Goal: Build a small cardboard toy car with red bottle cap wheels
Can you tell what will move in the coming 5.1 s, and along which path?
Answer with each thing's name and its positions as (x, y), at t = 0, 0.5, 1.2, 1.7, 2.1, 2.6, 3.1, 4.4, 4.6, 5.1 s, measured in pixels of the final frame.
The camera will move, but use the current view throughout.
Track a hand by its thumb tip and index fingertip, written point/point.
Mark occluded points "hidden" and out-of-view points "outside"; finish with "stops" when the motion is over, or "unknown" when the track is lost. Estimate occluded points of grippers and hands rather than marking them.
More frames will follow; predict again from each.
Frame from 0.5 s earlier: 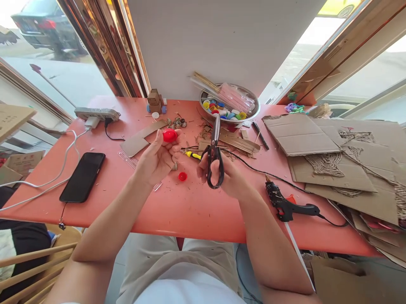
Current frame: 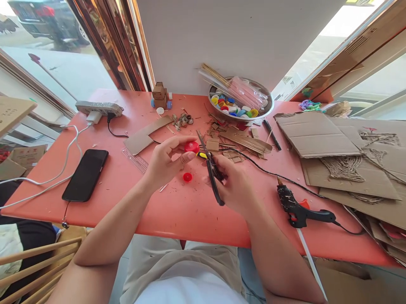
black-handled scissors: (211, 167) (203, 162) (198, 164) (198, 162) (196, 163) (188, 170) (183, 174) (199, 172) (196, 166) (192, 166)
red bottle cap: (192, 148) (183, 141) (180, 141) (177, 140) (173, 142) (166, 146) (164, 146) (177, 148) (175, 145) (173, 145)
left hand: (202, 155)/(194, 143) (187, 142)/(186, 134) (188, 143)/(181, 136) (175, 128)/(182, 137) (167, 120)/(173, 137) (161, 128)/(162, 146) (157, 134)/(162, 146) (172, 128)/(177, 145) (169, 127)/(176, 140) (169, 134)/(175, 143)
right hand: (191, 171)/(208, 175) (200, 171)/(204, 168) (191, 171)/(198, 169) (196, 172)/(195, 169) (193, 171)/(195, 167) (185, 176)/(190, 174) (179, 183)/(181, 181) (186, 180)/(185, 176) (191, 174)/(194, 169) (188, 173)/(189, 172)

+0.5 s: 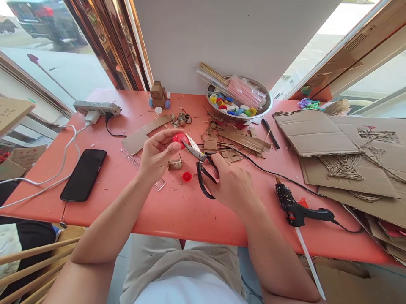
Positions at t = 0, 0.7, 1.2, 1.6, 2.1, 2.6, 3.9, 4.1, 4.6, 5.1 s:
black-handled scissors: (201, 161) (196, 163) (197, 161) (195, 162) (186, 169) (181, 173) (197, 171) (195, 165) (190, 165) (194, 169)
red bottle cap: (180, 140) (177, 140) (175, 139) (170, 141) (163, 145) (162, 145) (175, 147) (172, 144) (170, 144) (170, 141)
left hand: (184, 141)/(183, 133) (185, 141)/(179, 135) (172, 127)/(179, 136) (164, 119)/(171, 137) (158, 127)/(159, 146) (154, 133)/(160, 145) (168, 127)/(174, 144) (166, 126)/(173, 139) (166, 133)/(173, 142) (160, 128)/(169, 135)
right hand: (198, 171)/(202, 167) (190, 170)/(196, 168) (195, 172)/(193, 168) (191, 170)/(193, 167) (183, 175)/(189, 174) (178, 182)/(180, 180) (184, 179)/(183, 175) (189, 173)/(192, 169) (186, 172)/(188, 171) (194, 171)/(187, 183)

